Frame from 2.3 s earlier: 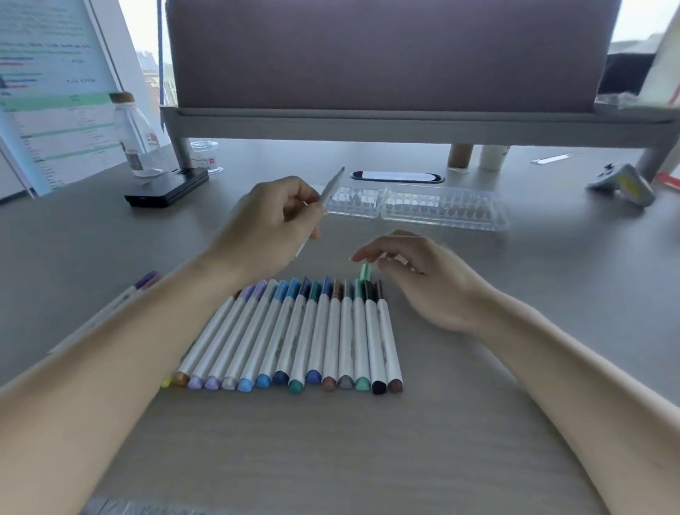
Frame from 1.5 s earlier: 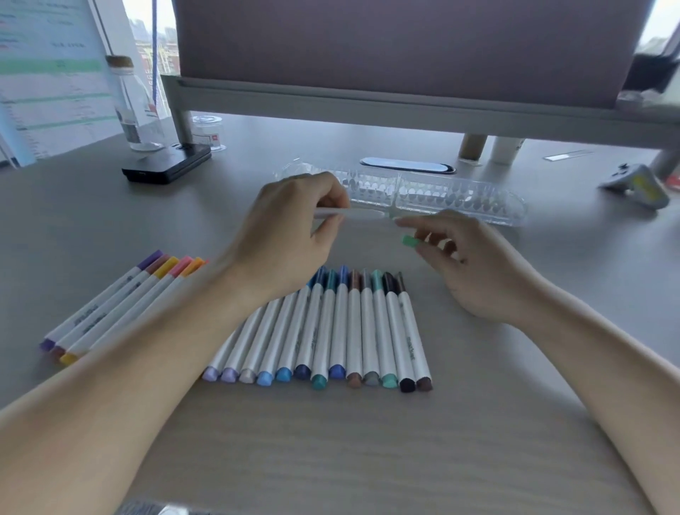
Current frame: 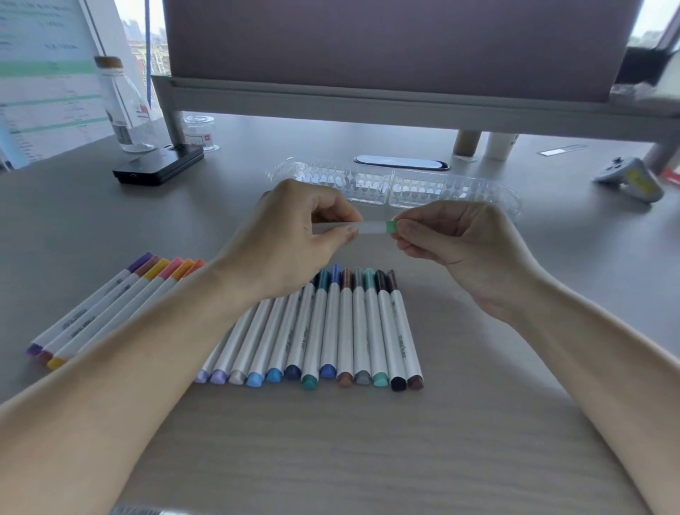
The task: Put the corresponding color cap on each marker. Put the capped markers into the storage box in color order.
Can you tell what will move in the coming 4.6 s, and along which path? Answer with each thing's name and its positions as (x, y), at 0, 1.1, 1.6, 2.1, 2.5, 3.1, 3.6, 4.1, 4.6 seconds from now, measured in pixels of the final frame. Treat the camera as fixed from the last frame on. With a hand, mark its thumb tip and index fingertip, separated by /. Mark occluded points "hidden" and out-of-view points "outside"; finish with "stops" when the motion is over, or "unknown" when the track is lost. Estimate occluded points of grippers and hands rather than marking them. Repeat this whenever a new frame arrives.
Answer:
white marker with light green end: (338, 228) (431, 334) (422, 334) (422, 334) (422, 334) (422, 334) (422, 334) hidden hidden
light green marker cap: (393, 227) (422, 280) (414, 279) (405, 279) (405, 279) hidden hidden hidden hidden
clear plastic storage box: (391, 188) (391, 188) (391, 188) (391, 188) (363, 198) (280, 229) (267, 230) (232, 226) (232, 226)
red-capped marker: hidden (162, 328) (162, 328) (162, 328) (162, 328) (162, 328) (162, 328) (162, 328) (150, 318)
left hand: (353, 228)/(358, 227) (424, 299)/(405, 303) (432, 286)/(392, 300) (345, 207)/(358, 179) (301, 197)/(318, 203) (184, 231)/(208, 250) (173, 231)/(201, 250) (156, 196)/(154, 210) (148, 189)/(132, 208)
right hand: (402, 229)/(398, 224) (470, 169)/(431, 204) (467, 173)/(428, 209) (419, 236)/(420, 208) (397, 215)/(394, 218) (328, 237)/(318, 242) (312, 248)/(302, 261) (190, 273)/(223, 283) (190, 273)/(198, 274)

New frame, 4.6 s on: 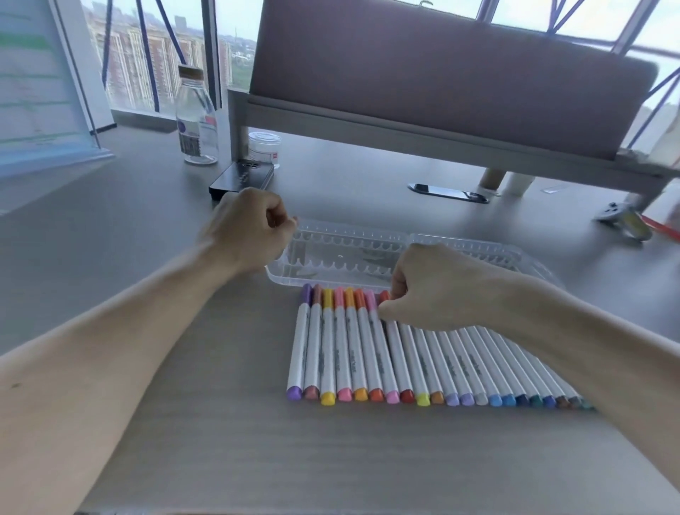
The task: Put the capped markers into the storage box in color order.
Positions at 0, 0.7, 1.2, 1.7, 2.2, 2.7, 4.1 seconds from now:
red-capped marker: (396, 348) (393, 326) (311, 224) (303, 241) (293, 250) stops
left hand: (295, 216)/(283, 235) (295, 217)/(277, 240) (275, 188)/(272, 221) (285, 204)/(290, 207) (301, 253)/(308, 216) (301, 260)/(305, 222) (296, 247)/(305, 231)
right hand: (381, 303)/(415, 306) (363, 275)/(405, 299) (311, 214)/(308, 219) (285, 217)/(312, 243) (276, 226)/(304, 249) (288, 240)/(304, 255) (312, 292)/(336, 297)

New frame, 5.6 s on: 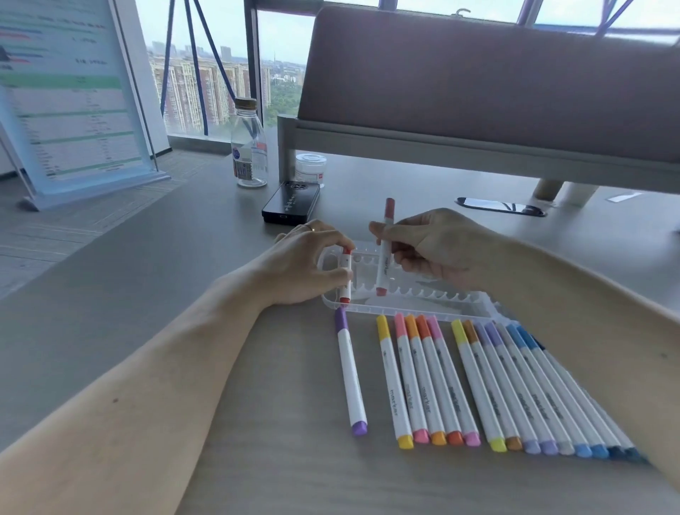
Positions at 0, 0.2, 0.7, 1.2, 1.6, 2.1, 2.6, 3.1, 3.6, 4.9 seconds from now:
brownish-red-capped marker: (386, 247) (371, 256) (350, 269) (358, 273) stops
red-orange-capped marker: (437, 379) (437, 379) (437, 379) (437, 379) (437, 379) (437, 379) (437, 379) (437, 379) (437, 379) (410, 281)
left hand: (350, 271)/(356, 251) (346, 256)/(354, 238) (372, 291)/(371, 236) (373, 285)/(362, 249) (370, 288)/(362, 251) (370, 290)/(363, 252) (372, 286)/(363, 256) stops
right hand: (369, 229)/(372, 249) (356, 232)/(369, 256) (344, 254)/(361, 276) (350, 265)/(365, 284) (352, 268)/(364, 285) (367, 269)/(385, 285) (443, 304)/(475, 324) (452, 329)/(481, 346) (422, 320)/(449, 327) (415, 242)/(404, 264)

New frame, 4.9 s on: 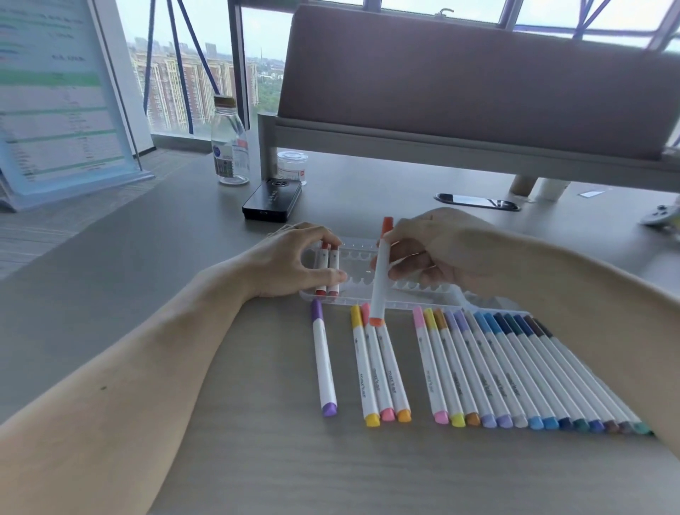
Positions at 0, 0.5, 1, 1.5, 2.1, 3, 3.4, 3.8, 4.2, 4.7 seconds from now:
red-orange-capped marker: (381, 272) (358, 243) (345, 264) (344, 267) stops
coral-pink-capped marker: (376, 364) (376, 364) (376, 364) (376, 364) (376, 364) (376, 364) (376, 364) (382, 362) (385, 348) (365, 251)
left hand: (347, 277)/(342, 250) (329, 228)/(336, 229) (353, 279)/(353, 233) (354, 276)/(348, 243) (355, 282)/(347, 246) (357, 283)/(348, 244) (356, 281)/(349, 244) (355, 280)/(349, 244) (356, 280)/(349, 246) (341, 256)/(348, 240)
right hand: (386, 234)/(376, 255) (347, 221)/(350, 243) (327, 242)/(351, 263) (341, 264)/(351, 276) (341, 266)/(351, 277) (376, 294)/(399, 312) (358, 321)/(382, 328) (361, 327)/(401, 328) (352, 312)/(384, 331) (363, 220)/(367, 243)

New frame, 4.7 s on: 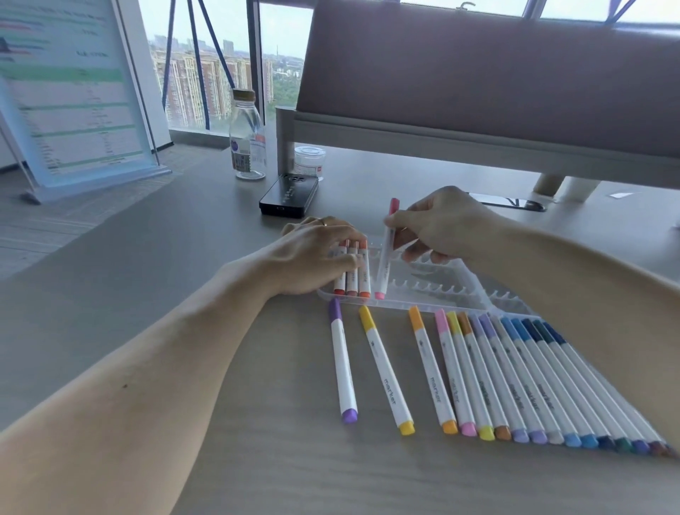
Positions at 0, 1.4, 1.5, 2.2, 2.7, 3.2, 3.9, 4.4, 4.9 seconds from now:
coral-pink-capped marker: (387, 250) (376, 271) stops
light-pink-capped marker: (454, 372) (454, 372) (454, 372) (454, 372) (447, 374) (421, 282) (391, 255) (387, 268) (388, 269)
left hand: (361, 255)/(367, 238) (388, 283)/(377, 244) (388, 283)/(377, 245) (388, 283)/(377, 243) (387, 283)/(378, 244) (387, 282)/(380, 240) (378, 241)/(376, 214) (400, 277)/(389, 240) (401, 277)/(385, 240)
right hand: (385, 217)/(389, 241) (368, 271)/(379, 277) (369, 272)/(379, 278) (421, 315)/(454, 329) (417, 327)/(451, 338) (418, 233)/(418, 259) (382, 236)/(389, 250) (374, 256)/(386, 264) (382, 270)/(389, 273)

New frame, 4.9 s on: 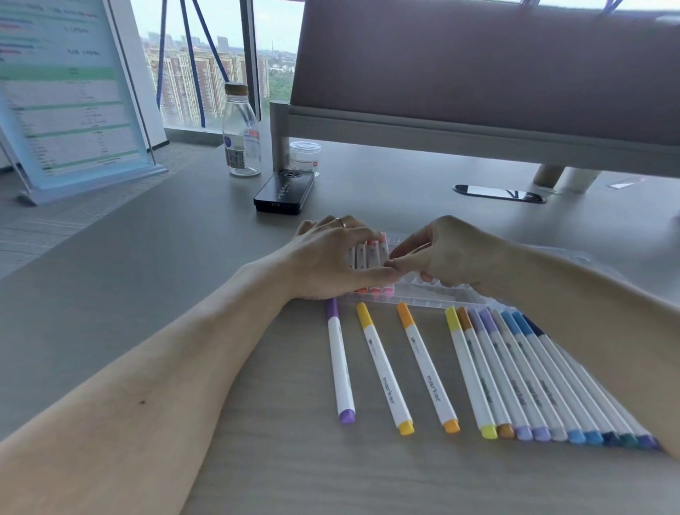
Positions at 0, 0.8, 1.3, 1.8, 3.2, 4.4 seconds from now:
ochre-capped marker: (483, 373) (483, 373) (483, 373) (481, 373) (431, 261) (383, 263)
left hand: (400, 272)/(383, 235) (400, 276)/(384, 239) (398, 278)/(386, 242) (399, 277)/(388, 242) (383, 275)/(373, 241) (400, 274)/(383, 235)
right hand: (380, 266)/(388, 268) (378, 271)/(386, 270) (411, 254)/(423, 264) (453, 319)/(487, 334) (429, 246)/(425, 254) (376, 259)/(383, 265)

